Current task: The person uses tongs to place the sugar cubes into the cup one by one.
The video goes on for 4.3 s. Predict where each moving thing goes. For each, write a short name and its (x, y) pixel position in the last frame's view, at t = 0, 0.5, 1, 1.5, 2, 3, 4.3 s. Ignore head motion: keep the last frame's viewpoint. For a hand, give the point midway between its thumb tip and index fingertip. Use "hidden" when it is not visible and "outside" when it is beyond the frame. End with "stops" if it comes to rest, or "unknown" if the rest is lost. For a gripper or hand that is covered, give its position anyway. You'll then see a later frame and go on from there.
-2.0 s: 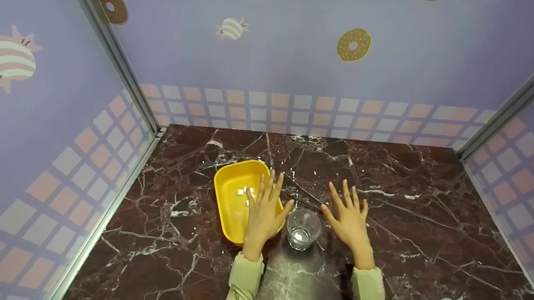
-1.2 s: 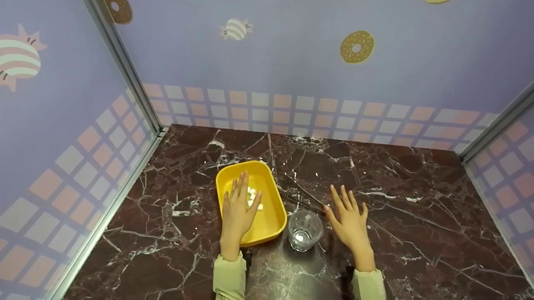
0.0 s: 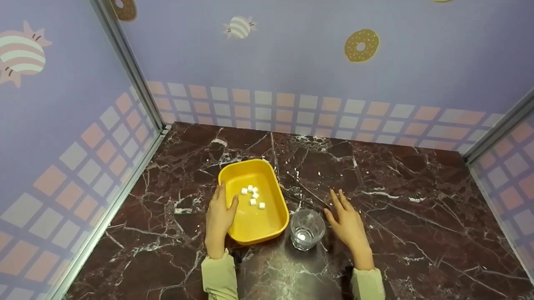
metal tongs: (307, 195) (307, 195) (307, 195) (307, 195) (307, 195) (301, 192) (306, 178)
left hand: (228, 185) (226, 187) (227, 186) (229, 186) (229, 186) (224, 190) (223, 196)
right hand: (325, 196) (322, 200) (315, 195) (309, 192) (303, 190) (304, 195) (310, 180)

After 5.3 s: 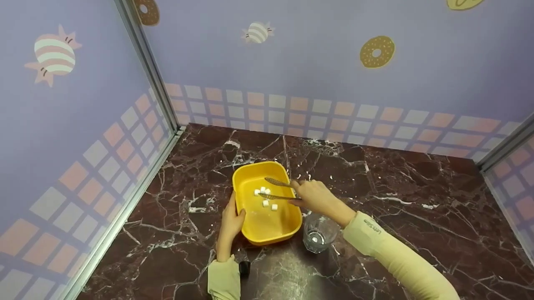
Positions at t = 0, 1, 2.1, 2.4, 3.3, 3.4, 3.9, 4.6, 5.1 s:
metal tongs: (282, 191) (284, 207) (284, 209) (286, 204) (323, 201) (327, 205) (341, 222) (340, 231) (339, 219)
white sugar cube: (275, 207) (275, 207) (273, 207) (271, 202) (302, 192) (306, 196) (319, 213) (312, 231) (312, 231)
right hand: (288, 192) (290, 209) (293, 210) (291, 206) (325, 201) (330, 204) (345, 222) (345, 231) (344, 218)

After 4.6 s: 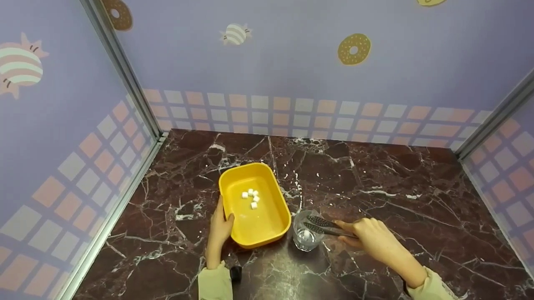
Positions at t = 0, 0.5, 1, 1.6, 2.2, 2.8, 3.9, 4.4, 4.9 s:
metal tongs: (329, 227) (327, 215) (311, 197) (288, 182) (272, 187) (262, 200) (261, 204) (262, 205) (267, 201)
right hand: (334, 227) (332, 215) (317, 197) (289, 182) (272, 186) (268, 199) (267, 203) (269, 203) (273, 200)

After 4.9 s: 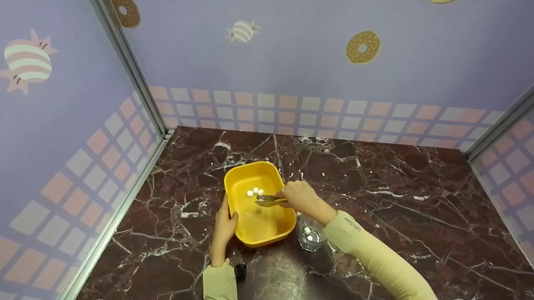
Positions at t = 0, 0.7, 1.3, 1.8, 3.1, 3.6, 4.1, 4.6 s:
metal tongs: (273, 200) (299, 187) (329, 200) (337, 218) (331, 211) (315, 191) (293, 180) (278, 183)
white sugar cube: (259, 199) (280, 182) (308, 195) (316, 212) (314, 238) stops
right hand: (278, 200) (299, 186) (332, 199) (339, 215) (335, 209) (320, 191) (296, 180) (281, 184)

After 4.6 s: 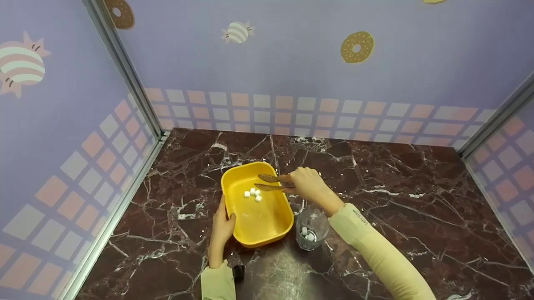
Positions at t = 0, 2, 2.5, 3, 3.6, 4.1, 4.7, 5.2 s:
metal tongs: (275, 183) (268, 198) (269, 200) (272, 201) (288, 194) (315, 198) (334, 220) (335, 225)
white sugar cube: (258, 197) (258, 197) (258, 199) (262, 200) (272, 190) (293, 192) (311, 212) (309, 237)
right hand: (278, 184) (277, 198) (278, 200) (280, 200) (291, 195) (318, 197) (339, 219) (341, 224)

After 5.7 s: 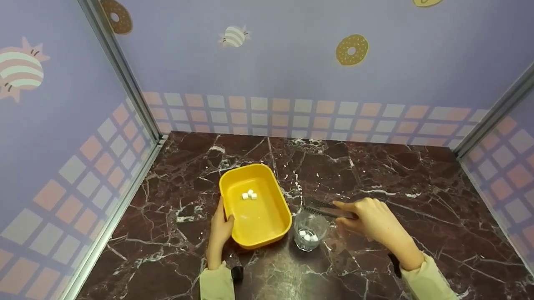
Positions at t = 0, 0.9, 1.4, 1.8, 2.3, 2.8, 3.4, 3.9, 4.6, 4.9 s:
metal tongs: (327, 210) (288, 176) (273, 179) (265, 188) (262, 196) (262, 197) (269, 194) (279, 184) (316, 187) (330, 202)
white sugar cube: (254, 196) (254, 196) (254, 196) (254, 196) (254, 196) (254, 196) (257, 191) (264, 181) (294, 180) (306, 193)
right hand: (331, 208) (290, 174) (276, 180) (271, 187) (270, 194) (271, 195) (275, 191) (282, 184) (319, 187) (334, 200)

